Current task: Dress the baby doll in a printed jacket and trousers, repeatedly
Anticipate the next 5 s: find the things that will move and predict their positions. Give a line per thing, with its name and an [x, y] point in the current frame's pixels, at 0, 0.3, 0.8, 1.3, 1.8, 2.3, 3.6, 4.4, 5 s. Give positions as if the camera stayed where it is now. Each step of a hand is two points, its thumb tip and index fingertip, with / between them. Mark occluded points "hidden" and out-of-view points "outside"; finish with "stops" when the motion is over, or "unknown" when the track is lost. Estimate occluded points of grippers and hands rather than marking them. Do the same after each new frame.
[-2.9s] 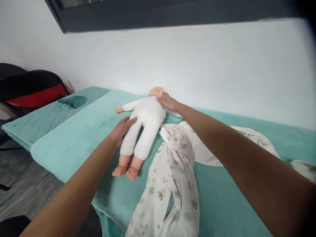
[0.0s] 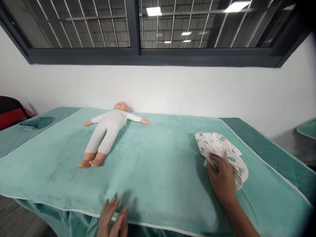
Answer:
white printed baby jacket: [232, 168] [232, 168] [232, 168] [232, 159] [233, 159] [217, 147] [156, 140] [158, 148] [165, 153]
white printed baby trousers: [217, 148] [217, 148] [217, 148] [218, 148] [218, 148] [203, 147] [161, 153] [133, 161] [251, 177]
left hand: [126, 213]/[131, 201] [142, 194]/[148, 183] [142, 195]/[148, 184] [142, 195]/[148, 184] [142, 195]/[147, 184] [166, 168]/[165, 157] [115, 121]/[127, 111] [185, 150]/[177, 157] [149, 145]/[149, 137]
right hand: [209, 163]/[210, 157] [209, 165]/[207, 159] [208, 165]/[206, 161] [214, 161]/[220, 156] [218, 163]/[223, 158] [207, 143]/[204, 138] [200, 141]/[193, 139] [151, 196]/[148, 191] [278, 166]/[275, 155]

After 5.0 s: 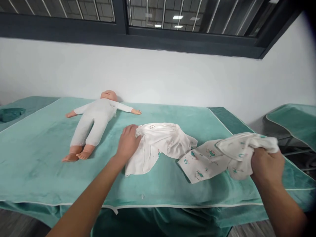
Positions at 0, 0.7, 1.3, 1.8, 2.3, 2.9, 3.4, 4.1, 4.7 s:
white printed baby jacket: [157, 142] [157, 142] [154, 145] [151, 157] [152, 127] [153, 130] [153, 131] [158, 129] [158, 130]
white printed baby trousers: [230, 156] [214, 159] [220, 157] stops
left hand: [140, 135]/[140, 127] [134, 134]/[133, 131] [135, 135]/[131, 140] [133, 127]/[136, 121] [120, 108]/[120, 110] [132, 113]/[129, 111] [144, 117]/[143, 114] [149, 117]/[145, 114] [148, 117]/[147, 115]
right hand: [251, 145]/[250, 137] [206, 159]/[206, 159] [175, 143]/[171, 134] [156, 120]/[151, 119] [188, 109]/[181, 108] [174, 114]/[173, 111] [158, 119]/[161, 113] [175, 113]/[173, 111] [194, 116]/[197, 113]

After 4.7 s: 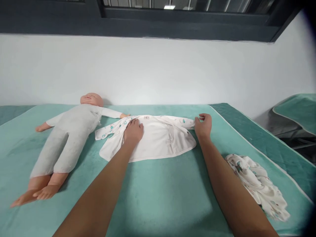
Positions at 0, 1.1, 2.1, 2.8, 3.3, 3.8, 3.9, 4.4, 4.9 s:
baby doll with white cloth body: [74, 125] [74, 125] [74, 125] [79, 128] [108, 117] [149, 136] [148, 137] stops
white printed baby jacket: [154, 138] [151, 141] [151, 141] [151, 141] [151, 141] [151, 141] [151, 141] [115, 150] [125, 148]
left hand: [141, 124]/[139, 121] [145, 133]/[141, 126] [126, 119]/[129, 122] [56, 124]/[70, 129] [79, 111]/[95, 112] [137, 132]/[140, 132] [134, 133]/[138, 133] [130, 134]/[134, 135] [113, 129]/[114, 130]
right hand: [197, 118]/[199, 115] [160, 159]/[159, 152] [144, 139]/[145, 139] [79, 105]/[91, 107] [107, 77]/[120, 75] [150, 109]/[156, 102] [149, 111]/[154, 103] [120, 130]/[122, 125] [122, 123]/[121, 119]

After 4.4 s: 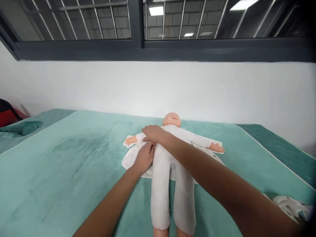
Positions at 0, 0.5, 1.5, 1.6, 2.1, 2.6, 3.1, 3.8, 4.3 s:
white printed baby jacket: [138, 159] [147, 159] [153, 157] [152, 156] [149, 152] [151, 145] [156, 144] stops
left hand: [155, 146]/[158, 147] [138, 138]/[139, 139] [160, 130]/[162, 129] [158, 133]/[159, 132] [148, 138]/[149, 140] [158, 121]/[157, 125] [146, 141]/[147, 132] [115, 140]/[115, 132] [115, 138]/[116, 136]
right hand: [145, 140]/[146, 135] [149, 134]/[148, 129] [154, 133]/[154, 135] [157, 133]/[155, 135] [190, 133]/[192, 133] [179, 135]/[185, 128] [178, 137]/[182, 129] [179, 137]/[183, 129] [212, 140]/[207, 139]

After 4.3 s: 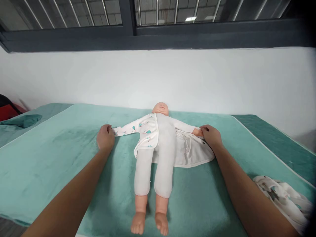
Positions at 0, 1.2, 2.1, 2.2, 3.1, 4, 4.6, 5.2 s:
baby doll with white cloth body: [158, 140] [158, 140] [156, 146] [156, 147] [150, 132] [152, 140] [155, 144] [155, 144]
white printed baby jacket: [149, 132] [150, 133] [182, 149] [182, 149] [186, 144] [183, 139] [171, 131] [159, 133]
left hand: [110, 129]/[111, 127] [152, 154]/[156, 154] [183, 128]/[184, 126] [181, 127]/[185, 124] [176, 126]/[178, 121] [181, 120]/[181, 116] [160, 114]/[163, 114] [138, 136]/[141, 133]
right hand: [203, 129]/[199, 129] [196, 125]/[198, 123] [196, 126]/[197, 127] [193, 133]/[196, 134] [207, 119]/[207, 121] [190, 136]/[186, 122] [173, 142]/[173, 143] [174, 155]/[175, 149]

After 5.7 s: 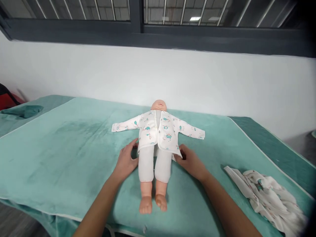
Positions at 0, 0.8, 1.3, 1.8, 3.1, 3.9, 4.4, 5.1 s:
white printed baby trousers: [267, 196] [267, 196] [267, 196] [267, 196] [267, 196] [267, 196] [267, 196] [234, 189]
right hand: [175, 153]/[179, 156] [174, 157]/[168, 152] [181, 129]/[180, 131] [177, 130]/[178, 127] [158, 113]/[160, 112] [160, 110]/[160, 109] [179, 173]/[176, 171] [234, 184]/[228, 176]

